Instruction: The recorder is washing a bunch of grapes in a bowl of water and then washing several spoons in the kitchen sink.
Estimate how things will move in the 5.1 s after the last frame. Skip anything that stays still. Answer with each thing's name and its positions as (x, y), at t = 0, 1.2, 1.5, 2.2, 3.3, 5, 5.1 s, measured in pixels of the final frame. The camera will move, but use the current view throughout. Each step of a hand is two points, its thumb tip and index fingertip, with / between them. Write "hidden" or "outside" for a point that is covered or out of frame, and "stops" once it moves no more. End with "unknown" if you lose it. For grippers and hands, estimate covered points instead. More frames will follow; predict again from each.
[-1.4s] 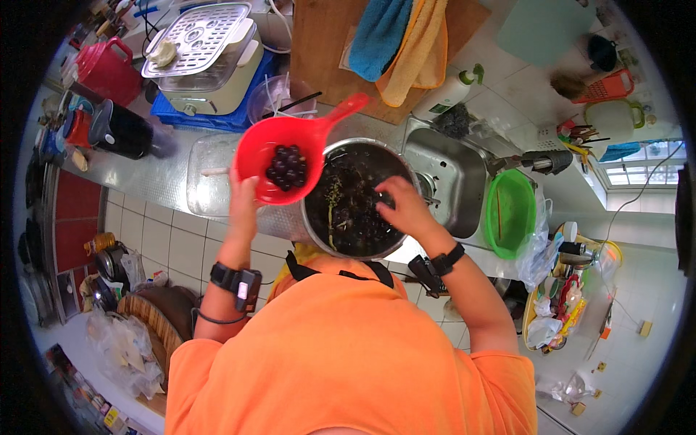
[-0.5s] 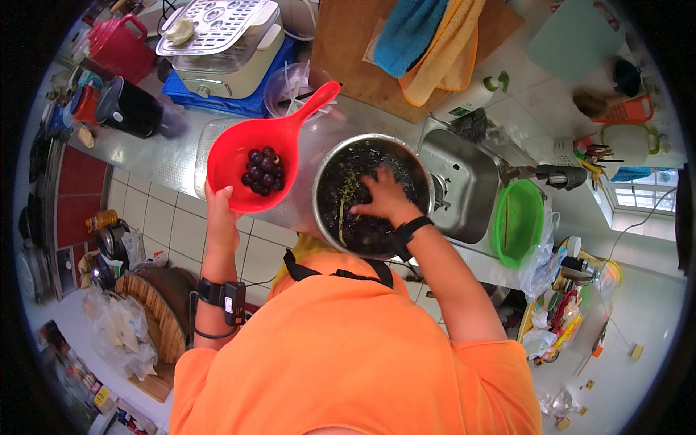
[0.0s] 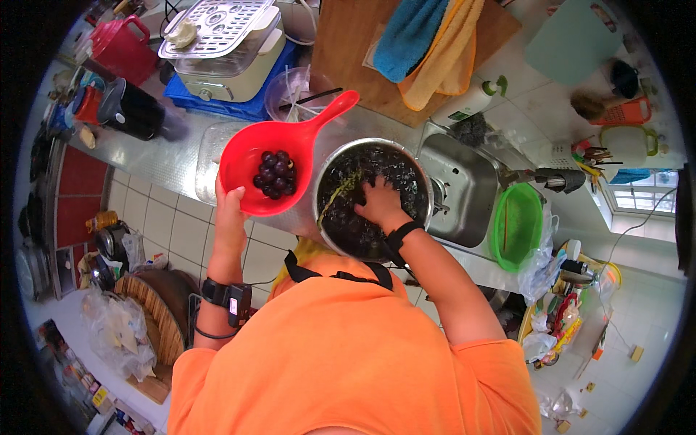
red plastic scoop: (269, 165) (317, 166) (333, 170) (309, 164) (303, 169) (351, 186) (348, 184)
green grape stem: (340, 194) (352, 210) (352, 210) (352, 210) (352, 210) hidden hidden
left hand: (240, 190)/(232, 164) (289, 185)/(272, 154) (305, 189)/(288, 154) (282, 195)/(278, 160) (276, 200)/(266, 162) (324, 206)/(318, 169) (320, 205)/(315, 169)
right hand: (356, 212)/(364, 189) (410, 182)/(403, 171) (398, 182)/(399, 167) (395, 194)/(394, 183) (372, 224)/(374, 188) (372, 172)/(377, 155) (379, 167)/(383, 154)

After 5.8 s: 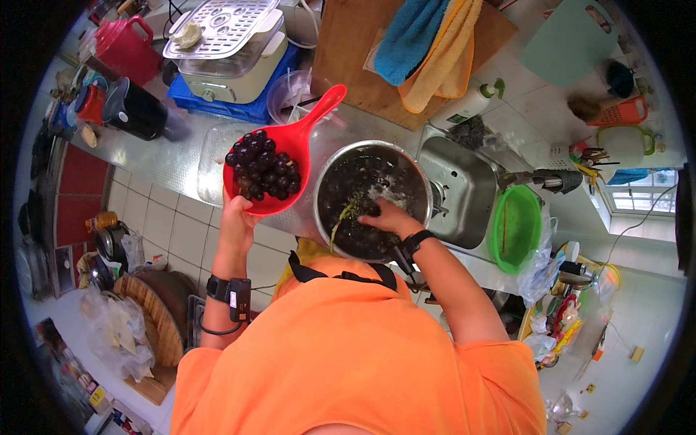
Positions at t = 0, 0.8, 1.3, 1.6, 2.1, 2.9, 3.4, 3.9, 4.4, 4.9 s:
red plastic scoop: (269, 167) (315, 173) (327, 174) (326, 177) (350, 178) (285, 170) (293, 172) (318, 171) (357, 173) (338, 163)
green grape stem: (348, 213) (366, 199) stops
left hand: (247, 201)/(243, 173) (288, 202)/(280, 164) (299, 202)/(293, 163) (300, 203)/(291, 164) (328, 203)/(316, 167) (262, 207)/(257, 167) (268, 206)/(261, 168) (293, 200)/(285, 162) (336, 195)/(326, 161) (313, 192)/(307, 157)
right hand: (360, 222)/(377, 202) (345, 241)/(340, 221) (360, 252)/(351, 237) (381, 216)/(377, 206) (387, 176)/(385, 155) (371, 215)/(385, 189) (355, 251)/(356, 220) (383, 221)/(383, 213) (369, 171)/(367, 153) (410, 164)/(408, 157)

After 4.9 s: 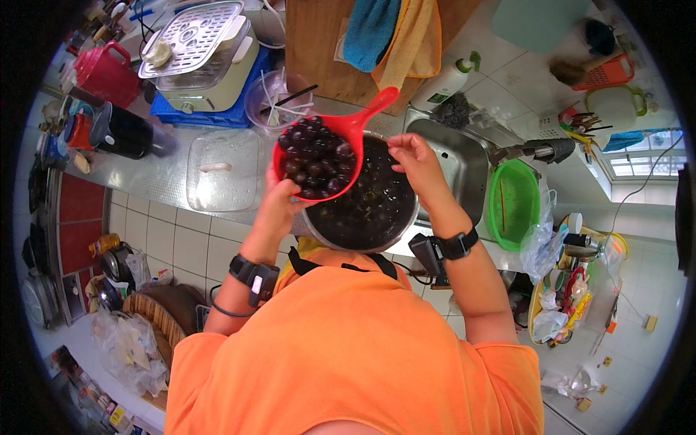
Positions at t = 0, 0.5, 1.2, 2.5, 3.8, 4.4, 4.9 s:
red plastic scoop: (319, 157) (241, 166) (304, 162) (310, 156) (304, 162) (332, 171) (355, 180)
green grape stem: (339, 188) (339, 188) (339, 188) (339, 188) (339, 188) (384, 176) (367, 189)
left hand: (296, 188)/(288, 154) (228, 203)/(219, 172) (282, 195)/(272, 161) (289, 187)/(280, 155) (280, 196)/(273, 161) (308, 199)/(298, 158) (332, 207)/(327, 169)
right hand: (391, 149)/(388, 142) (347, 223)/(357, 197) (362, 202)/(361, 191) (395, 165)/(392, 157) (344, 245)/(337, 232) (384, 192)/(382, 183) (390, 175)/(389, 157)

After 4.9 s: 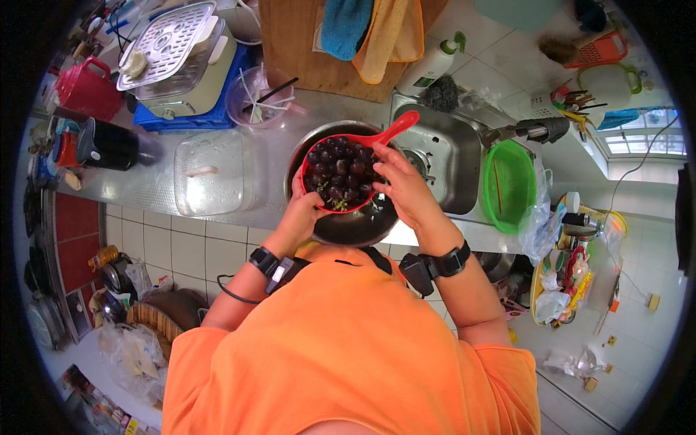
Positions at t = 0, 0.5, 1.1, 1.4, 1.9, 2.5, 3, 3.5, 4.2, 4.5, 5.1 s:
red plastic scoop: (341, 172) (313, 161) (245, 167) (267, 167) (320, 158) (350, 157) (349, 160) (322, 160) (303, 162) (293, 162) (319, 164)
green grape stem: (352, 173) (335, 177) stops
handful of dark grapes: hidden hidden hidden hidden hidden hidden hidden hidden (336, 217) (338, 222) (380, 183)
left hand: (320, 202)/(312, 164) (289, 196)/(287, 157) (232, 209)/(231, 177) (249, 207)/(250, 174) (298, 191)/(287, 156) (319, 169)/(319, 155) (316, 168)/(320, 152) (280, 169)/(293, 153) unknown
right hand: (377, 165)/(374, 147) (396, 165)/(392, 159) (331, 220)/(344, 202) (327, 235)/(326, 224) (369, 182)/(371, 173) (335, 189)/(331, 173) (349, 202)/(341, 193) (384, 186)/(384, 176) (336, 233)/(334, 209) (338, 236)/(332, 222) (372, 187)/(368, 175)

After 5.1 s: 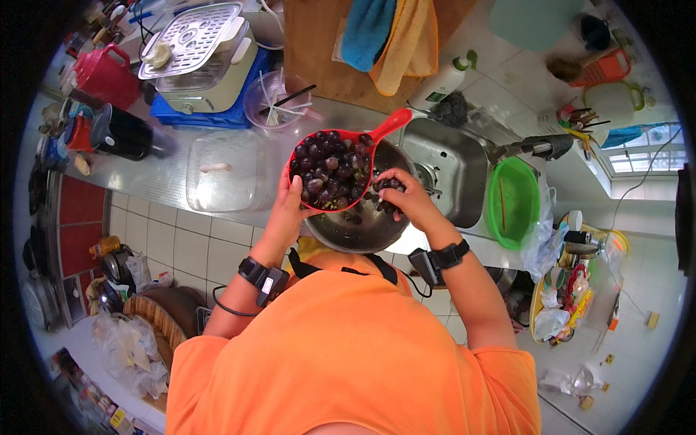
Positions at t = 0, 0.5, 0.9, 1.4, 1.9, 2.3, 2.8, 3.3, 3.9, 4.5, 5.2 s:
red plastic scoop: (332, 170) (342, 178) (284, 166) (249, 169) (258, 185) (264, 186) (258, 187) (266, 182) stops
handful of dark grapes: (389, 190) (404, 197) (390, 211) (380, 213) (378, 216) (371, 219) (363, 212) (363, 199) (367, 199) (362, 206) hidden
left hand: (297, 175)/(299, 158) (309, 184)/(311, 168) (249, 186)/(272, 170) (224, 195)/(241, 178) (233, 204)/(242, 190) (242, 205)/(249, 195) (228, 204)/(242, 198) (256, 203)/(253, 185) (331, 222)/(324, 204) (285, 184)/(284, 170) (265, 131)/(266, 121)
right hand: (382, 194)/(379, 183) (397, 193)/(393, 183) (386, 202)/(384, 198) (374, 204)/(369, 201) (370, 207)/(368, 204) (363, 212)/(361, 209) (355, 208)/(354, 203) (355, 210)/(354, 199) (361, 209)/(362, 197) (363, 213)/(362, 201) (370, 212)/(375, 182)

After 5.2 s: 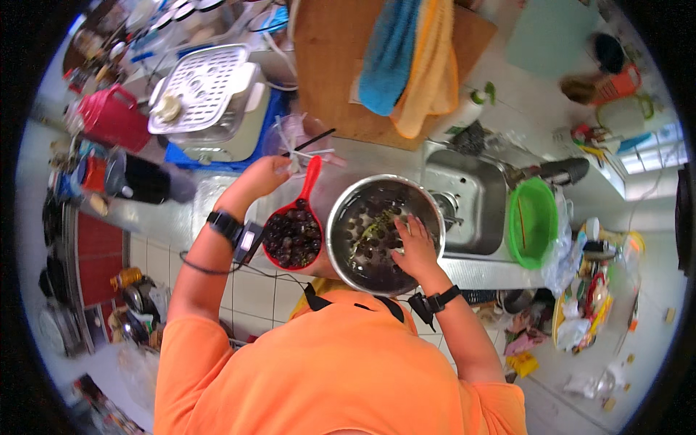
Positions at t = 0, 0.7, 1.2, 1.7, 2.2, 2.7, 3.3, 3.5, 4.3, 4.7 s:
green grape stem: (374, 227) (374, 227) (379, 247) (358, 244) (358, 244) (360, 238) (346, 243) stops
metal spoons: (452, 220) (452, 220) (452, 220) (429, 216) (421, 214) (425, 217) (435, 221) (448, 213) (443, 220) (444, 222)
left hand: (288, 177)/(288, 165) (373, 241)/(380, 204) (365, 257)/(372, 237) (355, 257)/(357, 236) (364, 250)/(367, 231) (370, 240)/(373, 221) (382, 254)/(381, 233) (398, 251)/(399, 231) (435, 228)/(435, 212) (448, 226)/(442, 215)
right hand: (396, 251)/(400, 221) (398, 248)/(398, 225) (454, 240)/(451, 230) (440, 228)/(439, 227) (421, 217)/(422, 215) (428, 217)/(428, 220) (443, 234)/(446, 232) (458, 222)/(458, 221) (454, 226)/(452, 224) (447, 233)/(446, 237)

